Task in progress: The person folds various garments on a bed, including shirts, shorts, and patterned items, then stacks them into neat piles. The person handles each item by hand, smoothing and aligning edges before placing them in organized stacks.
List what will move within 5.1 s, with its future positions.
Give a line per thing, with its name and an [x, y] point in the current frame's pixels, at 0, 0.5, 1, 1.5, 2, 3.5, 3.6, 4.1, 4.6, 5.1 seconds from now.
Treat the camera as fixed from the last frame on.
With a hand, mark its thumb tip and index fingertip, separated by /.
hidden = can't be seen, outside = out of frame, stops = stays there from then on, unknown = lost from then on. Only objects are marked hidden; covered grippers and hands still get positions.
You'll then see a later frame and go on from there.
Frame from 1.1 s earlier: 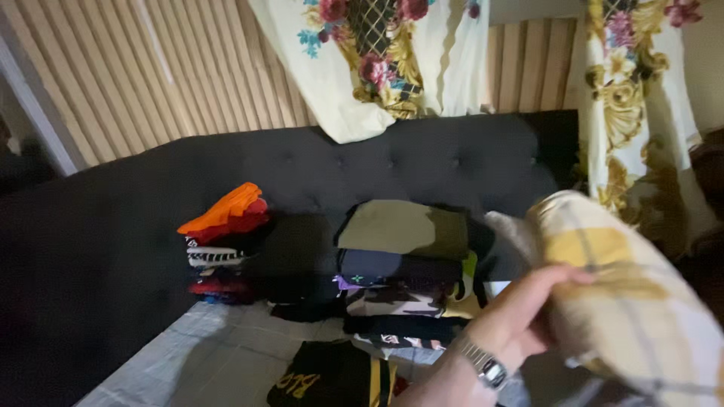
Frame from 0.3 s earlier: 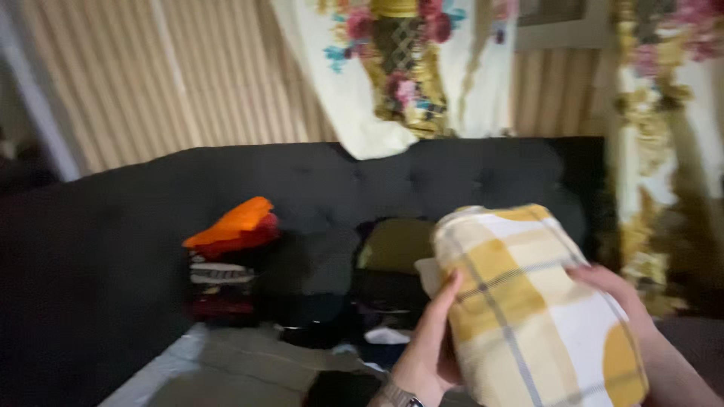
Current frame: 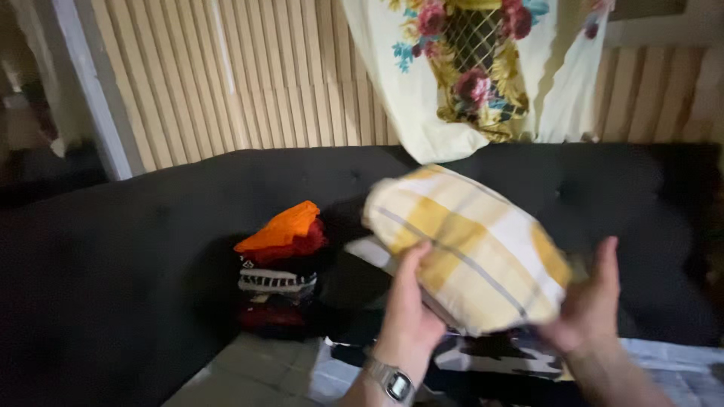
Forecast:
folded yellow plaid garment: [469, 249] [382, 251] [374, 256] [373, 270] stops
folded black floral garment: hidden [549, 143] hidden hidden hidden outside outside outside [422, 215] [390, 245]
left hand: [425, 247]/[440, 237] [377, 254]/[388, 260] [377, 253]/[375, 235] [414, 252]/[403, 223] outside outside outside outside [395, 219]/[363, 206] [387, 249]/[376, 236]
right hand: [605, 234]/[518, 238] [415, 230]/[415, 238] [376, 271]/[387, 240] [419, 267]/[413, 226] outside outside outside outside [474, 192]/[459, 203] [403, 250]/[405, 232]

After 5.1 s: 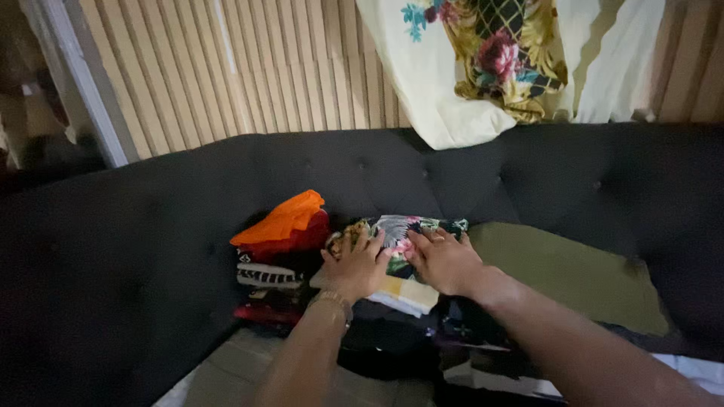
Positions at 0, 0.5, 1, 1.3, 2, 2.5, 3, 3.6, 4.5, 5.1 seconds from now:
folded orange Greek-key patterned garment: hidden hidden hidden outside hidden outside [492, 184] [401, 191] [398, 225] [349, 224]
left hand: [390, 249]/[380, 231] [518, 211]/[493, 186] outside outside unknown
right hand: [407, 251]/[413, 228] [561, 217]/[569, 176] outside outside unknown

